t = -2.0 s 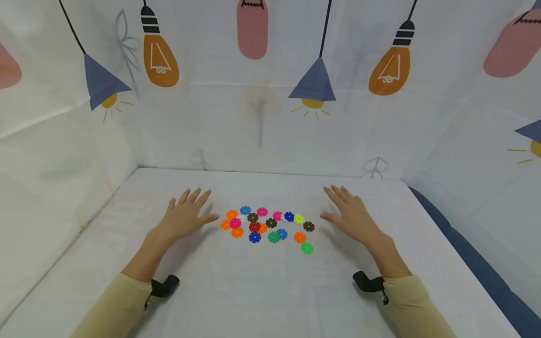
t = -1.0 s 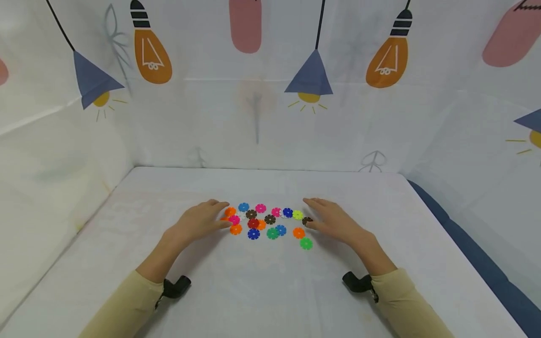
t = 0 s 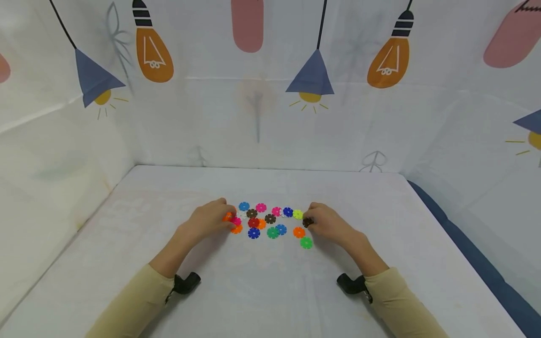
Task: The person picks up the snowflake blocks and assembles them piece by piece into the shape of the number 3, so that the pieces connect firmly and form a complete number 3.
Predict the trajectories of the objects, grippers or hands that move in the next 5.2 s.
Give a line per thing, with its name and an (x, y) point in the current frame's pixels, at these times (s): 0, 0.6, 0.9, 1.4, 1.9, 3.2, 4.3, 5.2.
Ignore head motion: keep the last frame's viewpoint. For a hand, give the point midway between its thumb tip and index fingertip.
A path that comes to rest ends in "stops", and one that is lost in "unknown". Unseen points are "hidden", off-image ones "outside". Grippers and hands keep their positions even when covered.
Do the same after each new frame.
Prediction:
pink snowflake block: (237, 221) (237, 221) (237, 220) (241, 220) (247, 217) (267, 206) stops
brown snowflake block: (308, 222) (308, 222) (305, 223) (301, 219) (294, 213) (278, 204) (276, 205) (275, 208)
left hand: (232, 225) (233, 225) (234, 224) (238, 221) (246, 216) (265, 204) (265, 204) (264, 209)
right hand: (308, 228) (308, 227) (306, 227) (300, 225) (294, 219) (279, 208) stops

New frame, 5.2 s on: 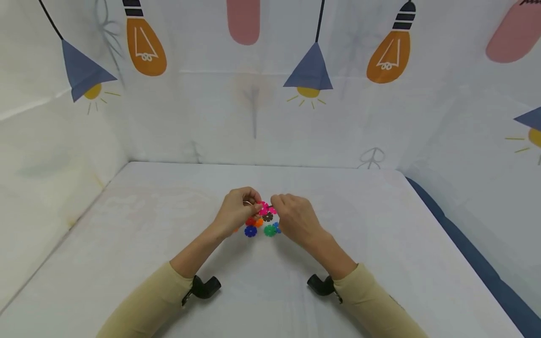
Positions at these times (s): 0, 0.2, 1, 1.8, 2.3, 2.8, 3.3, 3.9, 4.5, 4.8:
brown snowflake block: (272, 207) (272, 206) (273, 202) (275, 197) (275, 200) (274, 204) (275, 204) (276, 202) (273, 194) (273, 194)
right hand: (278, 209) (279, 210) (277, 206) (276, 201) (277, 204) (277, 207) (275, 208) (277, 206) (288, 212) (294, 231)

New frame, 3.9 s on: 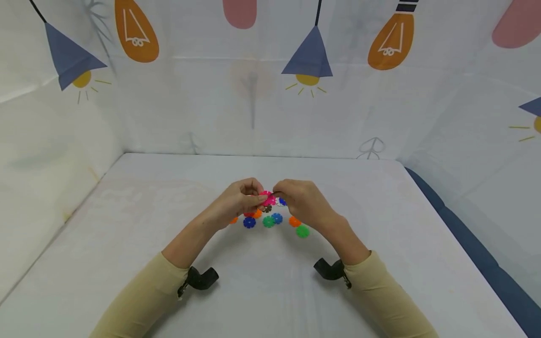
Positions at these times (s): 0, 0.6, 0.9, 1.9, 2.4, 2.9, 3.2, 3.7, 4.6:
orange snowflake block: (294, 222) (294, 222) (294, 222) (291, 221) (292, 222) (293, 207) (294, 197) (292, 186) (287, 190)
right hand: (275, 197) (287, 203) (293, 223) (294, 223) (293, 222) (296, 207) (296, 198) (295, 187) (289, 191)

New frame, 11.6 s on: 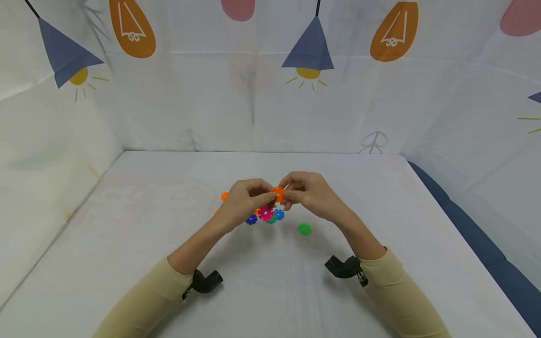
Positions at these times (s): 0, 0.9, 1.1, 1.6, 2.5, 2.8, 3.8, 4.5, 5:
bright green snowflake block: (304, 228) (300, 227) (299, 226) (299, 224) (294, 192) (291, 187) (287, 188) (284, 192) (281, 194)
left hand: (277, 197) (269, 188) (270, 188) (271, 190) (271, 189) (272, 190) (273, 191) (272, 194) (268, 196)
right hand: (282, 195) (304, 229) (303, 228) (304, 224) (297, 197) (292, 193) (291, 192) (286, 195) (284, 198)

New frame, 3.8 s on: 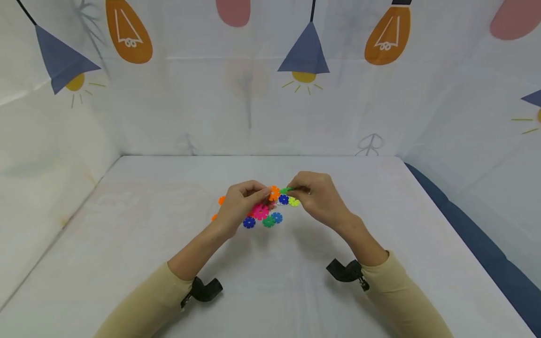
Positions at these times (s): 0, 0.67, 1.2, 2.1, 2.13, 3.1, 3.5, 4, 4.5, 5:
pink snowflake block: (260, 212) (258, 215) (256, 217) (260, 217) (261, 217) (268, 217) (269, 217) (269, 219) (266, 219) (259, 216)
yellow snowflake block: (294, 202) (294, 202) (294, 202) (294, 202) (294, 202) (294, 202) (294, 204) (295, 211) (293, 204) (291, 189)
right hand: (288, 195) (284, 197) (281, 200) (279, 195) (280, 195) (292, 200) (293, 209) (297, 214) (295, 205) (292, 191)

